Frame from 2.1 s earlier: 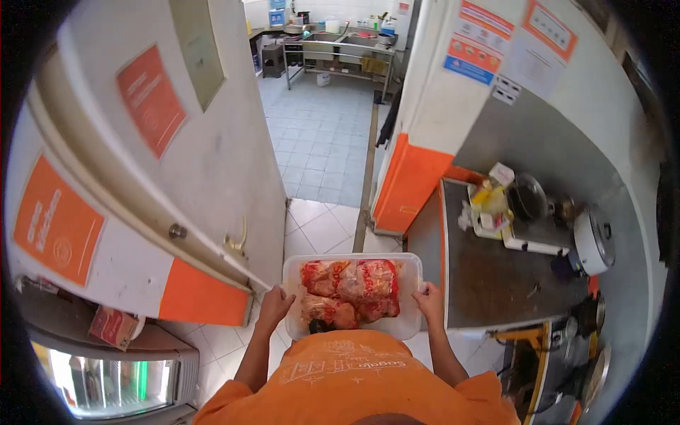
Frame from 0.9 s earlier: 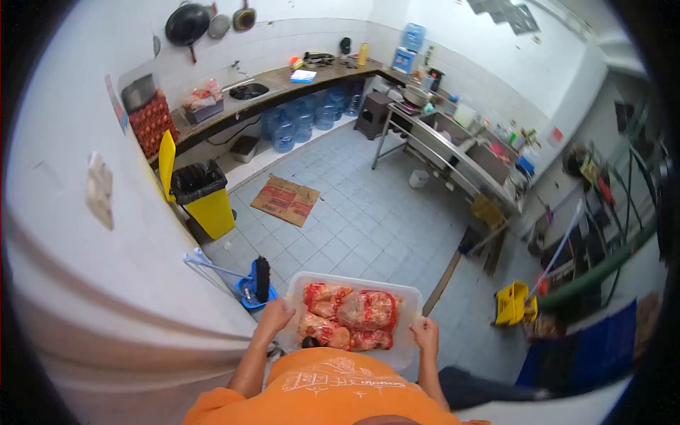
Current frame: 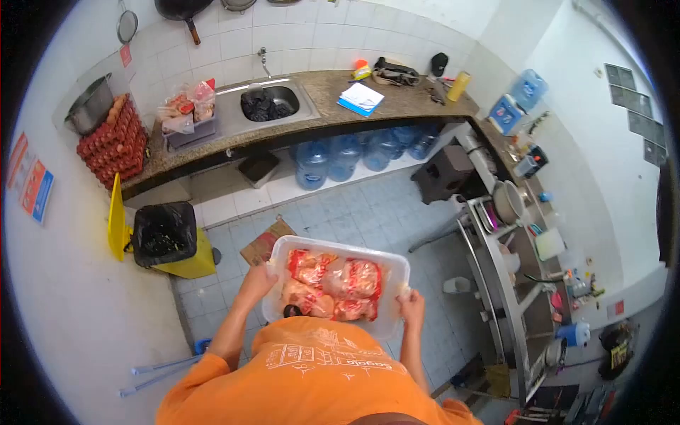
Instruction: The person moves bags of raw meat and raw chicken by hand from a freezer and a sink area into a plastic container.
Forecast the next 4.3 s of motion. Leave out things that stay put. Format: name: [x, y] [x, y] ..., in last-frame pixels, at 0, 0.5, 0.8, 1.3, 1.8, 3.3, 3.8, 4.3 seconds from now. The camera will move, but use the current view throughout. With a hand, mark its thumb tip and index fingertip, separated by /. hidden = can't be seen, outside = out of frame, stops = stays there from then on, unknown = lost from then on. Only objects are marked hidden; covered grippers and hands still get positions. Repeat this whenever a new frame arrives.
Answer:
clear plastic container: [336, 285] [325, 138] [315, 98] [308, 83] [317, 66] [311, 66] stops
black plastic bag: [266, 105] [266, 105] [266, 105] [266, 105] [266, 105] [266, 105] [270, 101] [256, 96]
bag of raw meat: [308, 299] [314, 150] [305, 104] [308, 90] [328, 70] [317, 57] [295, 38] [314, 39]
bag of raw meat: [310, 266] [296, 141] [291, 100] [287, 97] [307, 83] [316, 89] stops
bag of raw meat: [354, 278] [337, 129] [325, 90] [313, 80] [312, 64] [305, 67] stops
left hand: [276, 273]/[269, 268] [277, 143]/[270, 149] [275, 97]/[268, 104] [277, 92]/[273, 98] [320, 79]/[317, 83] [295, 76]/[295, 79] [274, 90]/[265, 99] [250, 94]/[246, 103]
right hand: [398, 296]/[401, 295] [378, 130]/[381, 131] [357, 88]/[360, 89] [331, 69]/[336, 71] [314, 48]/[313, 45] [326, 51]/[320, 50] [301, 30]/[306, 27] [317, 31]/[322, 29]

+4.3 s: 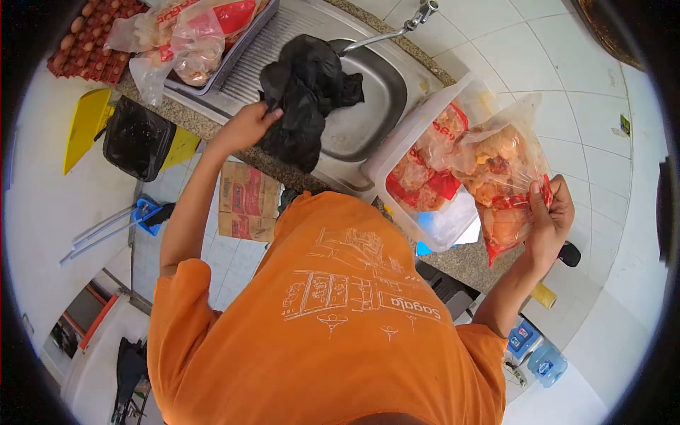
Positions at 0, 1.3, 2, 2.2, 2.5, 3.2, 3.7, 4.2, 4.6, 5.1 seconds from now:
black plastic bag: [305, 96] [277, 111] [295, 115] [292, 115] [290, 120] [324, 117] [324, 124] [322, 127] [297, 134] [319, 136]
bag of raw meat: [504, 181] [500, 210] [501, 218] [501, 213] [501, 213] [498, 211] [498, 211] [499, 177] [373, 93] [347, 105]
left hand: [276, 106]/[263, 111] [320, 140]/[316, 120] [348, 119]/[350, 100] [328, 126]/[340, 99] [325, 119]/[328, 111] [378, 124]/[382, 124] [355, 137]/[368, 117] [348, 137]/[358, 120] [342, 143]/[347, 133] [322, 153]/[323, 141]
right hand: [533, 182]/[542, 203] [536, 215]/[541, 240] [532, 223]/[537, 246] [531, 220]/[536, 241] [530, 219]/[535, 239] [526, 216]/[533, 237] [525, 215]/[531, 235] [531, 181]/[542, 203] [401, 76]/[402, 71] [438, 172]/[440, 154]

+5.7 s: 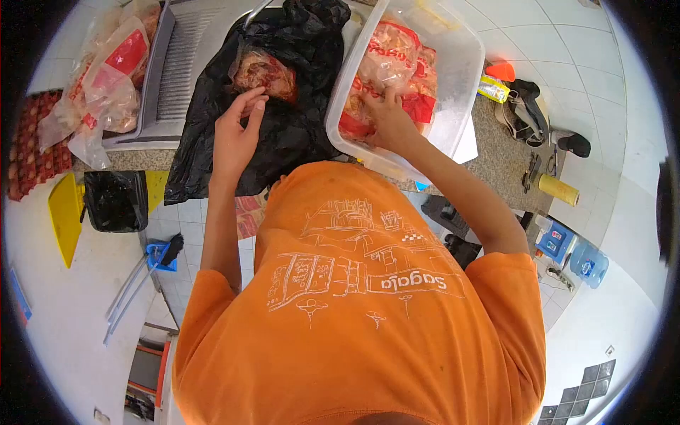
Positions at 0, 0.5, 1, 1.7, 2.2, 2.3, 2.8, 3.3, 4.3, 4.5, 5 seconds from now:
bag of raw meat: [367, 112] [377, 110] [398, 112] [258, 77] [258, 77] hidden hidden hidden hidden hidden hidden
bag of raw meat: [389, 58] [389, 58] [389, 58] [391, 43] [355, 35] [305, 57] [231, 74] stops
bag of raw meat: [419, 106] [419, 106] [419, 106] [419, 106] [419, 106] [419, 106] [375, 90] [397, 84] [259, 79] stops
bag of raw meat: hidden hidden hidden hidden hidden hidden hidden [404, 111] [387, 119] [410, 110] [393, 127]
left hand: [261, 102]/[263, 89] [237, 126]/[238, 113] [217, 131]/[219, 120] [211, 128]/[214, 119] [202, 126]/[206, 116] [191, 131]/[196, 121] [196, 135]/[196, 128] [190, 147]/[191, 140] [198, 131]/[200, 121] [200, 126]/[203, 119] [205, 135]/[207, 128]
right hand: [366, 139]/[363, 92] [393, 113]/[383, 89] [461, 98]/[444, 85] [406, 68]/[407, 45] [459, 38]/[444, 29] [418, 66]/[421, 41] [397, 101]/[385, 75] [453, 63]/[441, 60] [393, 108]/[391, 87] [394, 100]/[394, 77] [388, 126]/[390, 105]

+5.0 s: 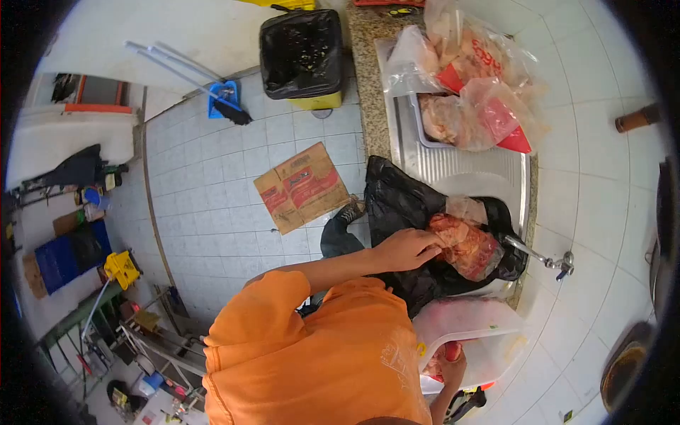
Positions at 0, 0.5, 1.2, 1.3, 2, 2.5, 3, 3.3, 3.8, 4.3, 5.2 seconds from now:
bag of raw meat: [444, 359] [506, 393] [451, 281] stops
bag of raw meat: hidden hidden [439, 324] [451, 331] [449, 334] [447, 340] [483, 324] [483, 238] stops
bag of raw meat: hidden hidden [491, 331] [491, 331] [491, 331] [491, 331] [483, 322] [478, 317] [476, 314] [497, 348] [439, 242]
left hand: [438, 250]/[441, 245] [454, 241]/[457, 237] [443, 234]/[445, 228] [444, 238]/[446, 232] [444, 261]/[449, 254] [439, 245]/[443, 236] [459, 258]/[463, 252] [440, 239]/[444, 232] [437, 251]/[441, 242] [431, 273]/[436, 263] [357, 271]/[360, 256]
right hand: [442, 353]/[454, 346] [502, 409]/[518, 405] [450, 315]/[443, 319] [462, 325]/[454, 323] [479, 340]/[486, 343] [448, 339]/[456, 332] [509, 365]/[504, 353] [489, 328]/[481, 331] [496, 320]/[494, 323] [508, 372]/[505, 376] [493, 336]/[500, 331]

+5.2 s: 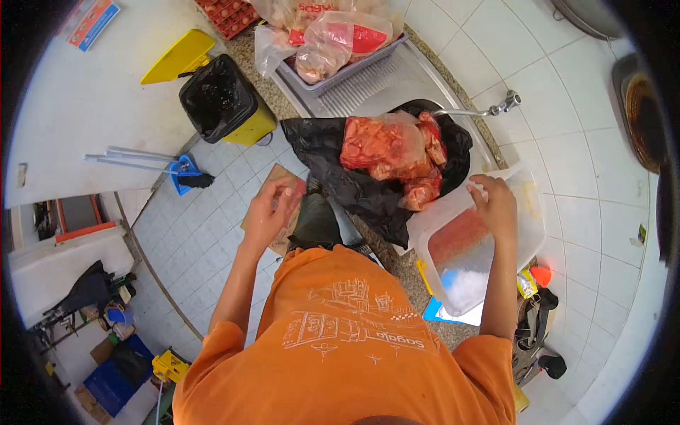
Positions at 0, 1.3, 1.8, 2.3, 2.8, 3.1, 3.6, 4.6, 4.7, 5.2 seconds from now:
clear plastic container: [476, 242] [469, 242] [469, 242] [469, 242] [469, 242] [469, 242] [467, 250] [462, 234] stops
red-topped bag of raw chicken: [354, 37] [349, 26] outside outside outside [451, 9] [523, 236] [488, 237] [475, 207] [447, 199]
clear bag of raw chicken: [318, 61] [312, 48] [312, 17] [315, 12] [333, 27] [408, 63] [496, 256] [469, 263] [470, 259] [469, 265]
left hand: [289, 189]/[288, 179] [323, 13]/[326, 19] outside outside outside outside [536, 233]/[544, 227] [491, 264]/[505, 239] [467, 245]/[486, 221] [454, 236]/[445, 206]
right hand: [474, 188]/[478, 180] [378, 152]/[388, 149] [362, 172]/[372, 170] [362, 195]/[369, 192] [369, 197]/[377, 190] [460, 285]/[467, 284] [493, 308]/[502, 305] [479, 294]/[500, 290] stops

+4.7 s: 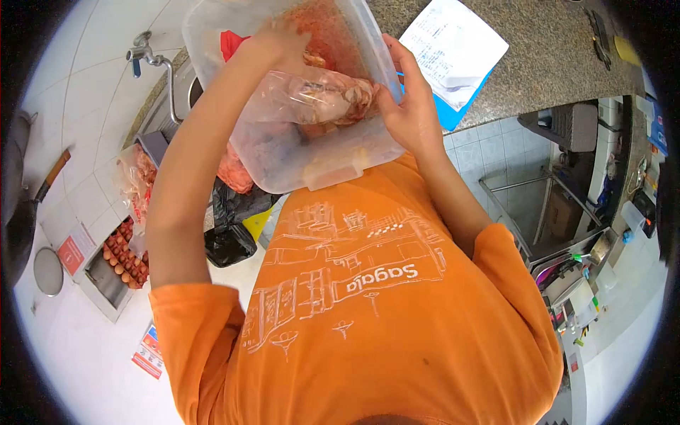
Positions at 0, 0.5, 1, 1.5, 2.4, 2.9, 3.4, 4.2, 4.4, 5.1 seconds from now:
clear plastic container: [295, 87] [288, 97] [291, 108] [290, 109] [295, 106] [298, 103] [313, 68] [231, 132] stops
red-topped bag of raw chicken: [276, 53] [280, 80] [312, 63] [314, 60] [289, 78] [311, 82] [287, 103] [172, 206] [172, 206] hidden
clear bag of raw chicken: [317, 98] [318, 108] [317, 107] [319, 102] [333, 116] [324, 132] [317, 140] [188, 227] [188, 227] hidden
red-lettered bag of raw chicken: [138, 191] [138, 191] [138, 191] [138, 191] [138, 191] [138, 191] [138, 191] [138, 226] [145, 232] [125, 229]
left hand: [318, 78]/[295, 36] [317, 83]/[287, 83] [321, 68]/[317, 63] [328, 104]/[334, 79] [317, 119]/[321, 106] [310, 64]/[318, 52] [170, 176]/[161, 156] [146, 231]/[137, 225] [159, 249]/[152, 245] [164, 234]/[161, 230]
right hand: [382, 85]/[388, 39] [377, 96]/[375, 47] [373, 94]/[370, 47] [373, 94]/[373, 50] [370, 91]/[367, 48] [366, 91]/[366, 48] [374, 89]/[372, 56] [152, 222]/[154, 213] [147, 222]/[152, 213] [112, 225]/[112, 219]

